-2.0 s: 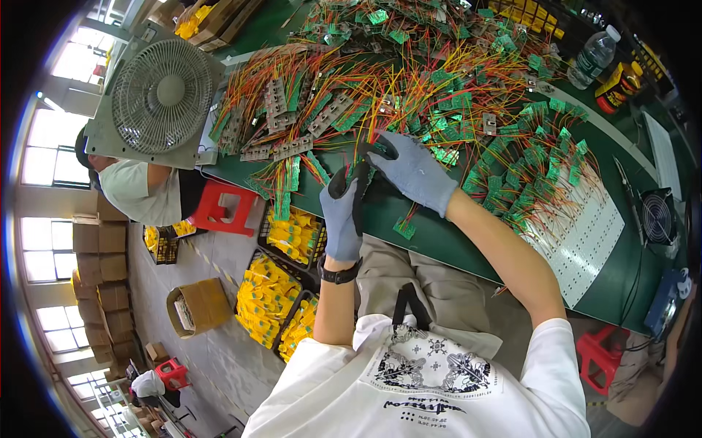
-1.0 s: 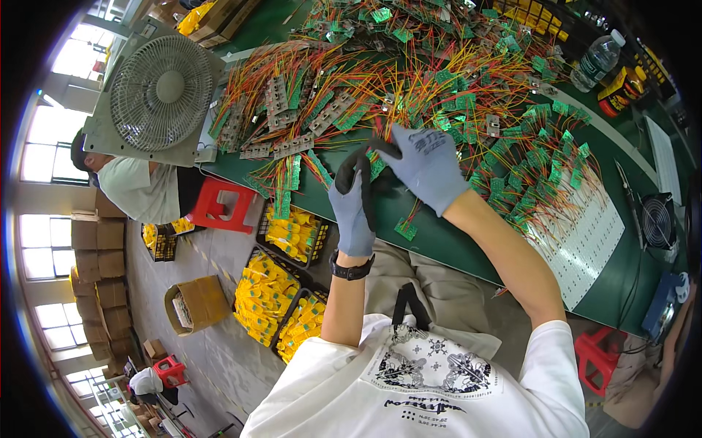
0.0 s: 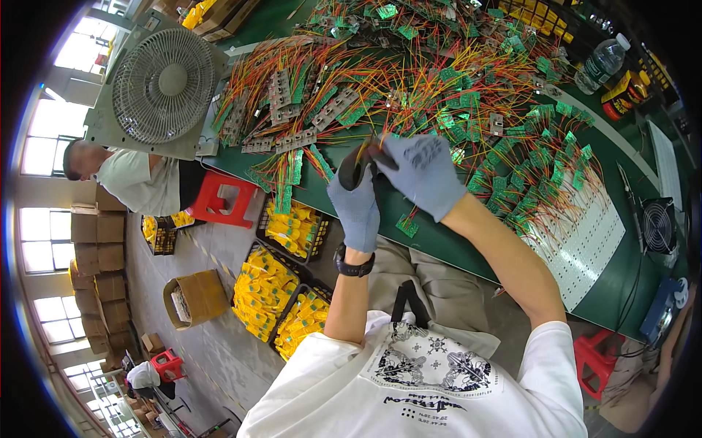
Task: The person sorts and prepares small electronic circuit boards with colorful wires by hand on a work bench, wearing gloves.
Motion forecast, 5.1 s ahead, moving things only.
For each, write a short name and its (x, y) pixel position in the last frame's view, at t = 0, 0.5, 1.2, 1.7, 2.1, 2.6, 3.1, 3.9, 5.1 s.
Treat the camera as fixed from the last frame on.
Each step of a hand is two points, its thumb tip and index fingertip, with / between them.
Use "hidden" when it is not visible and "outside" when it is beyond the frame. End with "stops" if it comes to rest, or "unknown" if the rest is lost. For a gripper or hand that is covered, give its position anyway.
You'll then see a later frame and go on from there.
green circuit board strip with wires: (321, 162) (320, 174) (354, 176) (372, 159) (374, 163) (364, 162) (374, 157) hidden hidden
green circuit board strip with wires: (356, 112) (356, 112) (356, 112) (356, 112) (356, 112) (356, 112) (356, 112) (358, 107) (371, 131)
left hand: (367, 164)/(356, 147) (333, 192)/(316, 177) (336, 188)/(336, 170) (365, 174)/(365, 161) (360, 168)/(362, 153) (354, 173)/(351, 160) (362, 167)/(351, 144) (361, 118)/(347, 105) (367, 143)/(353, 127)
right hand: (373, 161)/(386, 148) (371, 158)/(388, 150) (358, 180)/(358, 177) (369, 166)/(381, 142) (372, 160)/(382, 145) (387, 137)/(410, 123) (368, 163)/(386, 146) (410, 110)/(428, 107) (385, 125)/(387, 120)

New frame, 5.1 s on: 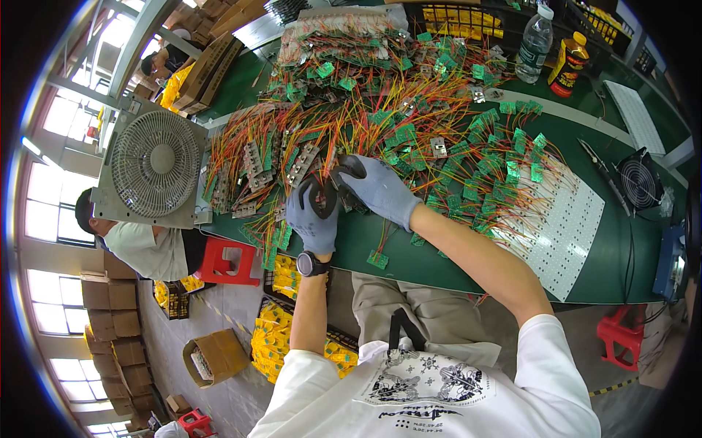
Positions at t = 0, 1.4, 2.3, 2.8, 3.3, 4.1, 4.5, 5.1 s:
green circuit board strip with wires: (329, 184) (265, 117) (294, 102) (255, 139) (313, 202) (345, 192) (353, 189) (353, 178)
left hand: (332, 194)/(315, 183) (231, 134)/(229, 124) (268, 140)/(276, 129) (255, 174)/(250, 160) (295, 223)/(290, 208) (347, 206)/(341, 186) (345, 196)/(340, 184) (349, 187)/(342, 174)
right hand: (339, 177)/(342, 171) (338, 202)/(343, 198) (325, 210)/(338, 189) (347, 214)/(366, 195) (339, 198)/(346, 191) (353, 185)/(369, 175) (363, 167)/(381, 158) (352, 179)/(361, 169)

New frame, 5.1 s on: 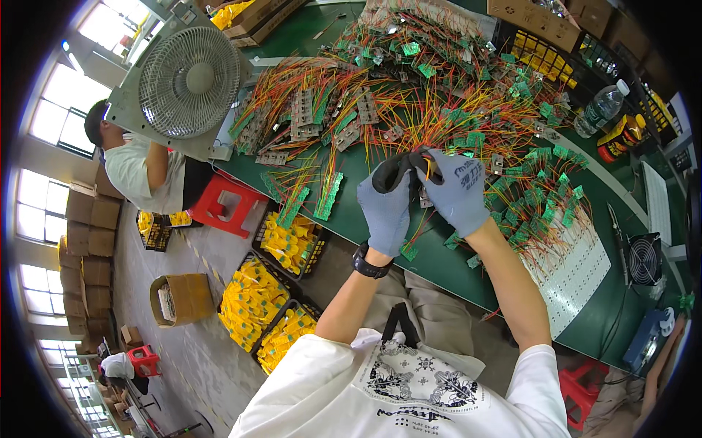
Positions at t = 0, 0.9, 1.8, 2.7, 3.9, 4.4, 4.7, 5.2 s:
circuit board strip with wires: (366, 107) (366, 106) (405, 172) (404, 162) (409, 172) (386, 154) (402, 154) (393, 156)
left hand: (406, 168)/(401, 154) (369, 100)/(353, 101) (401, 181)/(402, 166) (394, 178)/(388, 154) (393, 175)/(394, 160) (365, 140)/(372, 132) (388, 141)/(391, 136) (381, 146)/(386, 136)
right hand: (414, 162)/(424, 155) (453, 129)/(462, 128) (413, 166)/(424, 153) (412, 163)/(412, 149) (419, 163)/(426, 146) (394, 182)/(409, 174) (408, 168)/(413, 160) (398, 178)/(404, 170)

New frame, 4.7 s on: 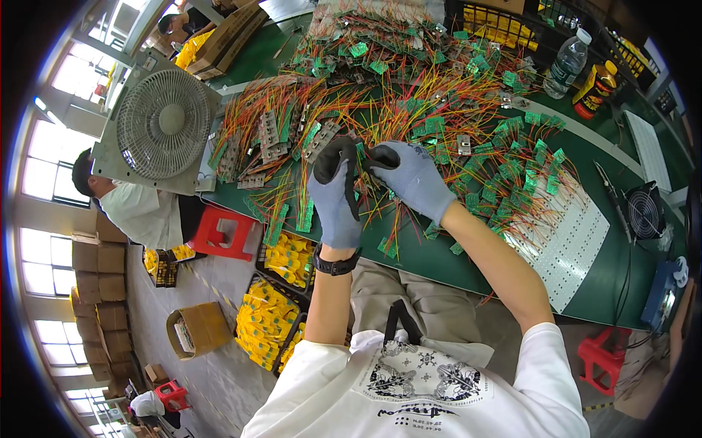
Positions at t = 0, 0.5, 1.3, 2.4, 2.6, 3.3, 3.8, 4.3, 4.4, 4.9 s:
green circuit board strip with wires: (305, 215) (305, 215) (305, 215) (305, 215) (293, 208) (283, 216) (377, 312) (381, 302) (381, 298) (437, 309)
circuit board strip with wires: (360, 157) (350, 160) (356, 151) (374, 174) hidden hidden hidden hidden hidden hidden
left hand: (343, 147)/(348, 141) (338, 153)/(343, 141) (347, 164)/(353, 159) (357, 178)/(349, 157) (331, 206)/(317, 186) (306, 233)/(295, 225) (383, 324)/(370, 305) (385, 309)/(387, 295) (388, 304)/(388, 291) (436, 311)/(438, 295)
right hand: (370, 168)/(375, 159) (360, 180)/(368, 171) (369, 169)/(384, 162) (407, 121)/(414, 114) (411, 121)/(415, 110) (407, 299)/(392, 278) (420, 288)/(421, 277) (399, 304)/(402, 296) (403, 304)/(407, 294) (453, 311)/(462, 299)

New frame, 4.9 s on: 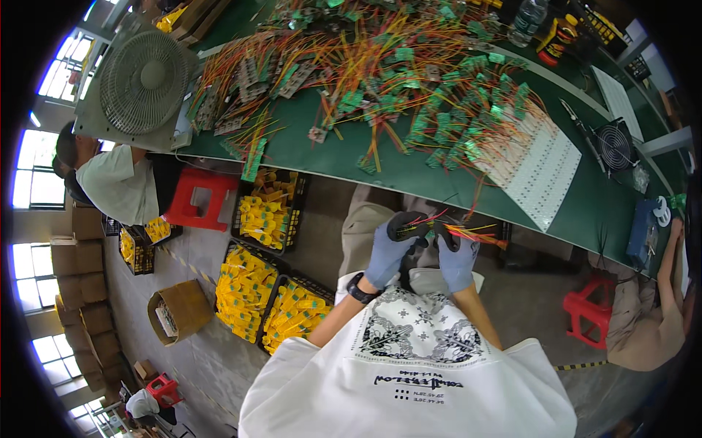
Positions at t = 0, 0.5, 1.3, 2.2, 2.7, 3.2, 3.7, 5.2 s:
green circuit board strip with wires: (422, 227) (410, 203) (378, 29) (363, 28) hidden hidden hidden hidden
green circuit board strip with wires: (287, 76) (287, 76) (287, 76) (287, 76) (295, 73) (293, 63) (291, 68) (365, 36)
left hand: (421, 235)/(421, 219) (398, 208)/(389, 191) (373, 39)/(373, 24) (364, 35)/(362, 26) (299, 89)/(291, 69) (272, 75)/(267, 63) (263, 60)/(262, 55) (361, 37)/(362, 31)
right hand: (438, 237)/(445, 224) (480, 230)/(487, 211) (405, 31)/(403, 31) (389, 35)/(392, 31) (411, 7)/outside (399, 17)/(399, 18) (370, 35)/(375, 31) (391, 27)/(399, 22)

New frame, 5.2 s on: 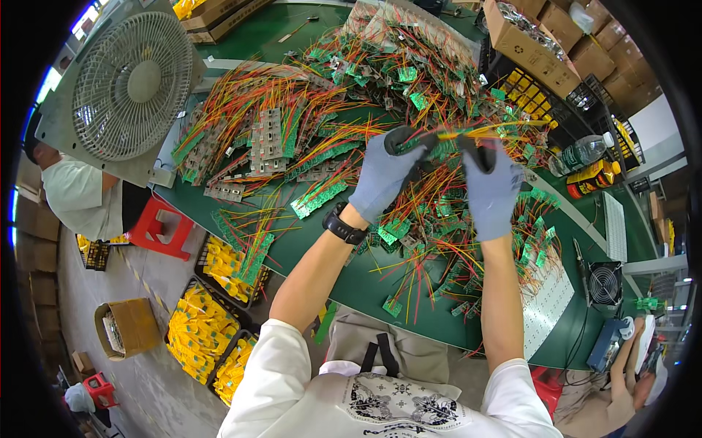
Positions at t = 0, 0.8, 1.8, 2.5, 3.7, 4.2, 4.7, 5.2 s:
green circuit board strip with wires: (422, 140) (426, 144) (445, 153) hidden hidden hidden hidden hidden
green circuit board strip with wires: (319, 198) (319, 198) (319, 198) (308, 192) (414, 134) (427, 135) (432, 140) (432, 144)
left hand: (425, 149)/(424, 136) (424, 141)/(426, 131) (405, 179)/(399, 145) (316, 213)/(309, 193) (406, 137)/(406, 123) (419, 146)/(418, 129) (424, 139)/(424, 130) (420, 157)/(420, 138)
right hand: (463, 150)/(473, 144) (470, 150)/(479, 151) (465, 144)/(475, 144) (414, 183)/(416, 178) (466, 149)/(479, 146) (448, 150)/(456, 143) (450, 154)/(450, 151) (444, 157)/(459, 150)

